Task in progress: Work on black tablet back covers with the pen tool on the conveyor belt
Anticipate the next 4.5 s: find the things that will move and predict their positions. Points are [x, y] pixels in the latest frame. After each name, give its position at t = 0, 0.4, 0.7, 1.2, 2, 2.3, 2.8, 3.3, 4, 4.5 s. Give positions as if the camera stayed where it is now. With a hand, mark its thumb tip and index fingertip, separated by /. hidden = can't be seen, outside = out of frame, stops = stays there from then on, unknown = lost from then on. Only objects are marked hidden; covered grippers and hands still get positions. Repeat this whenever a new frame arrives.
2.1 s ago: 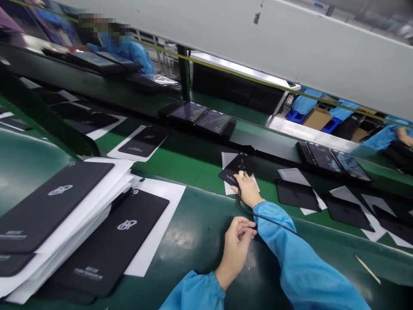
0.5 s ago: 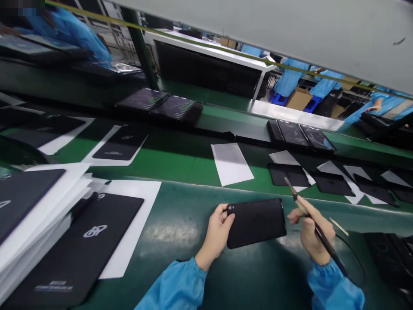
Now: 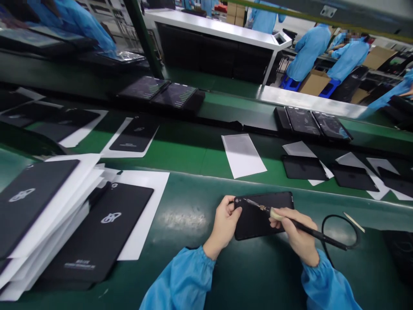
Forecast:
soldering iron pen tool: [290, 222] [282, 224] [282, 222] [289, 220] [284, 210] [286, 214] [280, 214] [286, 225] [282, 229] [287, 230]
right hand: [280, 220]/[275, 213] [271, 221]/[265, 215] [270, 218]/[265, 214] [276, 215]/[271, 211] [270, 205]/[265, 205] [272, 208]/[267, 209] [269, 209]/[263, 208] [277, 220]/[274, 218] [272, 219]/[265, 219] [278, 223]/[273, 218]

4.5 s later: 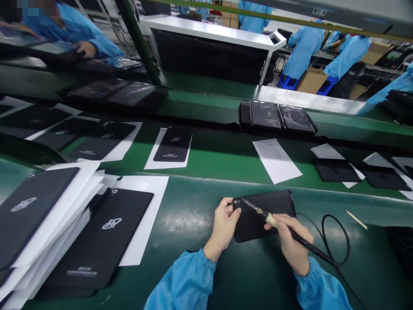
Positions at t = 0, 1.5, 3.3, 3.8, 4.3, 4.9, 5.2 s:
soldering iron pen tool: [287, 230] [197, 148] hidden [334, 214] [311, 203] [288, 227] [285, 227]
black tablet back cover: [264, 216] [312, 170] stops
black tablet back cover: [173, 144] [169, 147] hidden [268, 220] [268, 220] [266, 221] [265, 220]
left hand: [245, 207]/[238, 204] [224, 211]/[225, 204] [228, 202]/[220, 190] [246, 207]/[240, 199] [246, 209]/[240, 202] [248, 209]/[241, 206] [247, 210]/[241, 206]
right hand: [279, 223]/[273, 218] [188, 158]/[188, 155] unknown

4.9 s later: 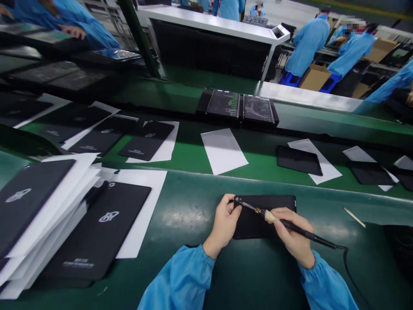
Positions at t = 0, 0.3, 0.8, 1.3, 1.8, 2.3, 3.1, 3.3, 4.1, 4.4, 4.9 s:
soldering iron pen tool: [286, 224] [283, 223] [283, 223] [285, 215] [282, 210] [283, 213] [285, 228] [284, 228] [297, 220] [275, 199] [284, 140]
black tablet back cover: [263, 217] [263, 217] [263, 216] [264, 216] [264, 216] [263, 216] [264, 215] [263, 215] [262, 213] [261, 214] [266, 156]
left hand: [246, 206]/[239, 202] [245, 206]/[239, 202] [245, 205]/[239, 201] [245, 206]/[239, 203] [245, 206]/[239, 203] [245, 205]/[239, 203] [244, 206]/[238, 201] [244, 206]/[238, 201] [243, 206]/[238, 202] [246, 207]/[242, 202] [251, 211]/[247, 205]
right hand: [274, 221]/[272, 217] [271, 220]/[268, 217] [272, 219]/[269, 215] [273, 211]/[268, 209] [271, 207]/[267, 206] [271, 210]/[267, 207] [273, 219]/[270, 217] [273, 219]/[269, 217] [287, 212]/[282, 202] [270, 195]/[262, 193] [274, 146]/[269, 143]

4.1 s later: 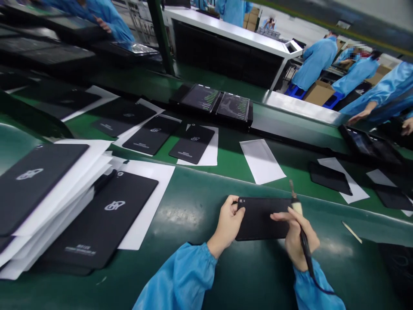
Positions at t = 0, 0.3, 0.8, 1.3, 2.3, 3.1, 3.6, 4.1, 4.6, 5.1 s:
soldering iron pen tool: [301, 228] [278, 205] [292, 149] [214, 155] [215, 156] hidden hidden [306, 204] [301, 211] [288, 231]
black tablet back cover: [263, 219] [258, 223] [264, 163] [312, 170] stops
black tablet back cover: [192, 144] [192, 144] [192, 144] [181, 146] [195, 147] [232, 212] [252, 217] [273, 223] [275, 218] [274, 216]
left hand: [247, 209]/[243, 204] [250, 210]/[246, 205] [255, 214]/[251, 208] [235, 208]/[238, 203] [237, 209]/[239, 206] [235, 195]/[232, 192] unknown
right hand: [291, 219]/[286, 209] [274, 201]/[266, 198] [281, 154]/[277, 151] [206, 163]/[206, 153] [216, 162]/[207, 155] unknown

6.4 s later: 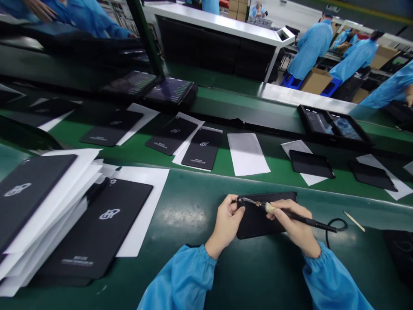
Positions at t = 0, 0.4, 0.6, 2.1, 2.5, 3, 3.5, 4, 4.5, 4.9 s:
soldering iron pen tool: [288, 214] [289, 213] [288, 217] [287, 225] [286, 225] [305, 221] [291, 178] [249, 156] [241, 157] [285, 162]
black tablet back cover: [267, 215] [268, 215] [268, 216] [273, 214] [274, 213] [273, 213] [277, 191] [314, 172] stops
black tablet back cover: [202, 148] [202, 148] [202, 148] [202, 148] [202, 148] [202, 148] [202, 148] [232, 152] [236, 154] [270, 149]
right hand: [275, 210]/[271, 207] [275, 209]/[271, 208] [276, 214]/[273, 212] [275, 217]/[273, 213] [273, 217]/[270, 214] [293, 214]/[289, 204] [286, 177]/[277, 175] [239, 163]/[242, 157] [224, 167]/[232, 161] [281, 158]/[280, 156]

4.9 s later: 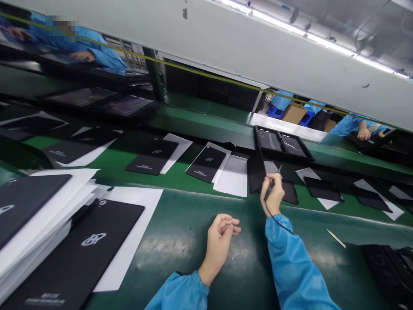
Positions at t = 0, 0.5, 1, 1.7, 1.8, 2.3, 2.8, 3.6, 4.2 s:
soldering iron pen tool: [272, 183] [299, 223] [302, 232] [274, 248] [273, 247] [272, 245] [275, 236] [274, 237] [274, 248]
black tablet back cover: [256, 172] [263, 238] [263, 235] [258, 232] [259, 232] [259, 232] [259, 232] [262, 232] [261, 229]
right hand: [268, 179]/[267, 177] [288, 213]/[287, 212] [291, 224]/[284, 213] [261, 244]/[257, 241] [261, 244]/[256, 241] [260, 243]/[256, 239] [261, 234]/[256, 232] [260, 234]/[257, 233] [264, 240]/[259, 237]

